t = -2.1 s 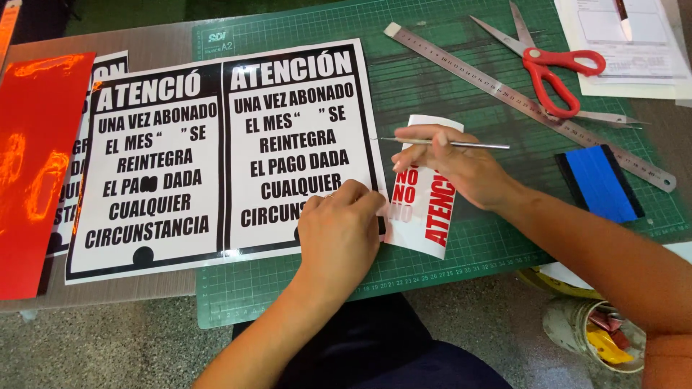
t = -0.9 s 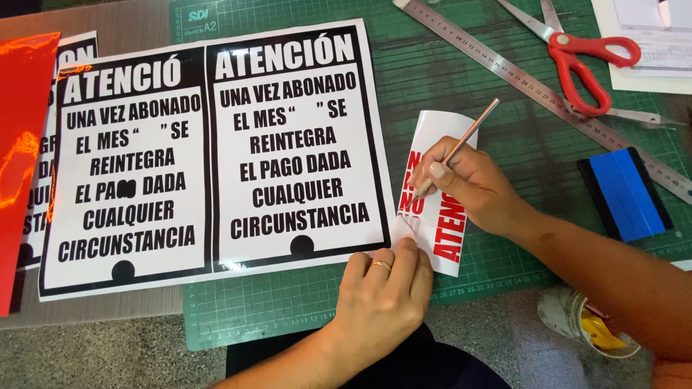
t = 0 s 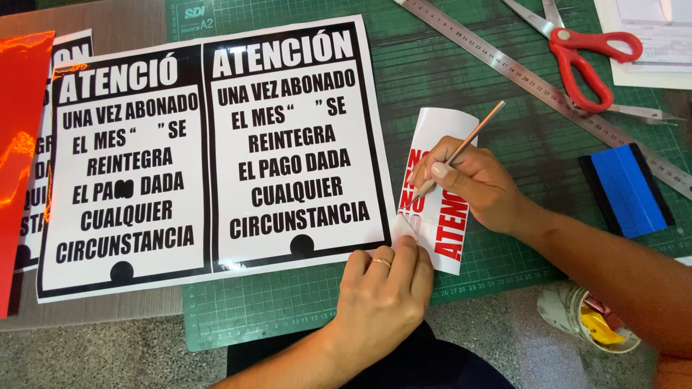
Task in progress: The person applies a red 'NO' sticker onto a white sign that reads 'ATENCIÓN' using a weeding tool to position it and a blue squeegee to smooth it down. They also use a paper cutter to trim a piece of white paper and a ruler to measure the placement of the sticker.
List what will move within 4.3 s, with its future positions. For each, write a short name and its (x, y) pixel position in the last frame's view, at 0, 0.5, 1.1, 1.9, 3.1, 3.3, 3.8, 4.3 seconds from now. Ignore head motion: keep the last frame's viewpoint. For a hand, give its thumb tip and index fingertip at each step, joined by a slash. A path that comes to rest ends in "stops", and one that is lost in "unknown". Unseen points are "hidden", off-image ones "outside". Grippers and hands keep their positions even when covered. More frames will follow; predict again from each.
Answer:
left hand: (415, 256)/(415, 252) (412, 256)/(412, 249) (413, 258)/(412, 257) (411, 257)/(411, 254) (412, 254)/(411, 251) (415, 258)/(414, 251) (424, 267)/(423, 256) (432, 269)/(431, 257)
right hand: (434, 167)/(423, 182) (435, 167)/(424, 182) (434, 163)/(424, 180) (435, 162)/(425, 176) (438, 162)/(433, 178) (437, 169)/(428, 183) (441, 167)/(431, 177) (442, 159)/(432, 170)

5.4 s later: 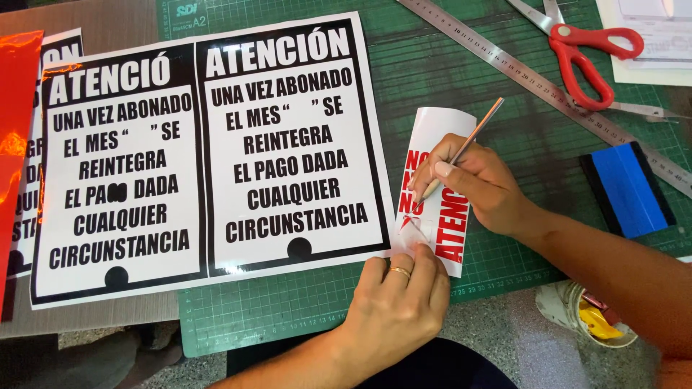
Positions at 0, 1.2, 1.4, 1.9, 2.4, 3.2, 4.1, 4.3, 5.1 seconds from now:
metal weeding tool: (455, 158) (459, 154) (460, 157) (456, 153) (486, 170) (516, 219) (512, 214) (512, 220) (514, 227)
white backing sheet with red lettering: (437, 192) (438, 194) (438, 194) (436, 193) (436, 193) (458, 233) (457, 227) (458, 225) (465, 223)
left hand: (435, 269)/(431, 262) (433, 270)/(431, 261) (432, 275)/(432, 261) (438, 283)/(432, 268) (436, 284)/(431, 264) (436, 264)/(436, 250) stops
right hand: (438, 167)/(428, 180) (443, 162)/(437, 176) (443, 167)/(440, 179) (440, 159)/(436, 172) (474, 178)/(442, 181) (492, 226)/(478, 198) (452, 214)/(473, 213) (452, 217)/(479, 219) (452, 224)/(480, 226)

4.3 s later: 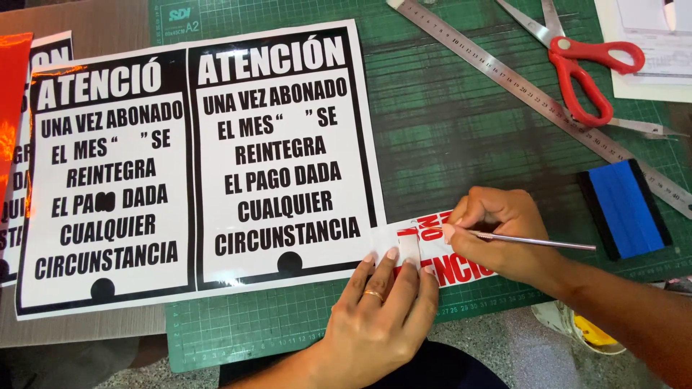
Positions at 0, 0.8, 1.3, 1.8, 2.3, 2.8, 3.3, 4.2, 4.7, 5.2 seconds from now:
red NO sticker on transfer tape: (408, 241) (409, 245) (409, 245) (409, 244) (410, 246) (409, 246) (409, 245) (412, 245) (415, 252) (418, 262)
left hand: (432, 281)/(430, 273) (431, 284)/(430, 275) (429, 283)/(431, 278) (428, 288)/(431, 283) (431, 285)/(432, 281) (429, 288)/(433, 283) (426, 288)/(433, 284) (428, 289)/(437, 282) (432, 309)/(441, 305) (441, 322)/(446, 315)

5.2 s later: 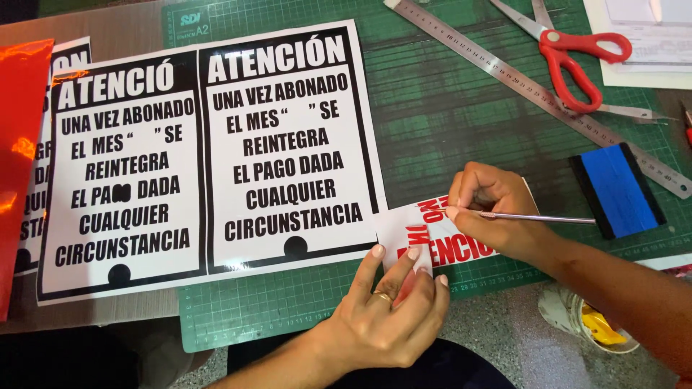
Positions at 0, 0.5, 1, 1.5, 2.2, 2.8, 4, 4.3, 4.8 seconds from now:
metal weeding tool: (508, 216) (512, 200) (481, 154) (474, 152) stops
white backing sheet with red lettering: (456, 225) (458, 221) (489, 185) stops
red NO sticker on transfer tape: (417, 237) (388, 234) (346, 230) (296, 232) (278, 117) (288, 113) (230, 77) (174, 86) (150, 141)
steel ruler: (537, 94) (537, 94) (537, 94) (537, 94) (537, 94) (537, 94) (537, 94) (523, 81) (521, 85)
left hand: (439, 291)/(445, 285) (396, 297)/(421, 274) (312, 274)/(292, 225) (262, 274)/(251, 238) (236, 131)/(211, 107) (257, 114)/(248, 106) (214, 74)/(192, 53) (153, 80)/(100, 72) (113, 145)/(61, 131)
right hand: (448, 212)/(470, 210) (457, 189)/(476, 185) (502, 137)/(467, 140) (336, 229)/(342, 237) (307, 108)/(306, 113) (312, 107)/(314, 109) (331, 61)/(326, 46) (509, 83)/(525, 55) (518, 101)/(541, 97)

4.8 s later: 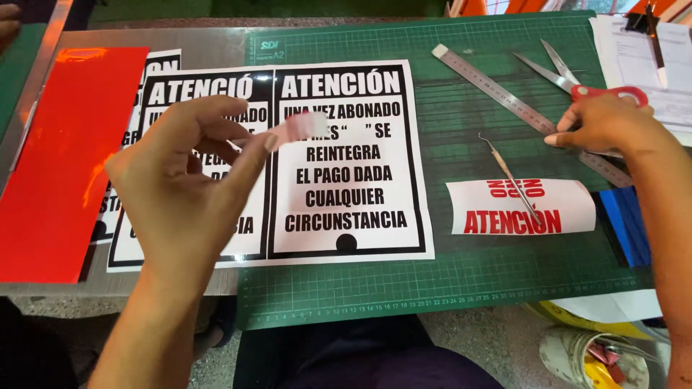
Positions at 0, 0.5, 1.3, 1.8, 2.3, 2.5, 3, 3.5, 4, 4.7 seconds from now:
red NO sticker on transfer tape: (297, 129) (302, 132) (211, 92) (218, 54) (297, 63) (300, 65) (308, 81) (315, 91) (279, 67) (285, 74)
steel ruler: (546, 129) (538, 128) (442, 89) (356, 145) stops
left hand: (270, 128)/(243, 112) (274, 136)/(250, 120) (138, 109)/(68, 110) (160, 69)/(117, 59) (277, 69)/(269, 65) (280, 73)/(271, 65) (287, 89)/(276, 78) (293, 97)/(281, 82) (253, 85)/(237, 69) (261, 85)/(249, 69)
right hand: (543, 141)/(563, 140) (542, 143)/(561, 136) (502, 123)/(462, 95) (361, 141)/(348, 128) (353, 189)/(350, 157) (348, 201)/(352, 159) (334, 213)/(344, 163) (335, 201)/(347, 156) (446, 148)/(440, 135) (448, 150)/(426, 135)

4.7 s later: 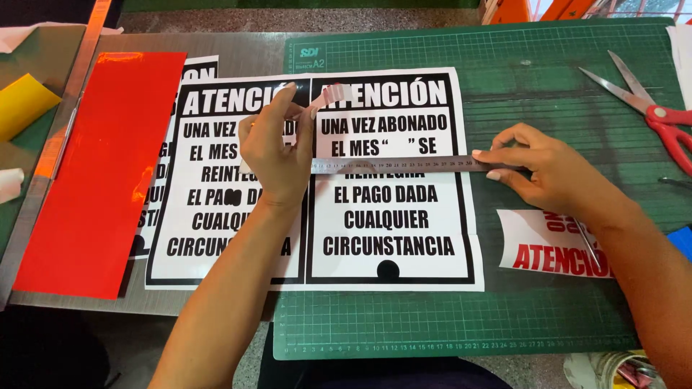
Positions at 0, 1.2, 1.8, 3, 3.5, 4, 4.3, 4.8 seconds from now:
red NO sticker on transfer tape: (330, 95) (331, 96) (330, 95) (341, 100) (342, 99) (342, 100) (356, 103) (391, 122)
left hand: (304, 105)/(294, 91) (310, 105)/(296, 91) (310, 104)/(296, 92) (317, 103)/(310, 93) (317, 104)/(309, 93) (314, 105)/(308, 92) (328, 105)/(323, 92) (365, 124)/(357, 103)
right hand: (498, 174)/(474, 158) (495, 171)/(478, 157) (492, 168)/(475, 159) (491, 169)/(478, 166) (492, 168)/(479, 165) (492, 170)/(479, 164) (491, 147)/(493, 132) (410, 122)/(413, 123)

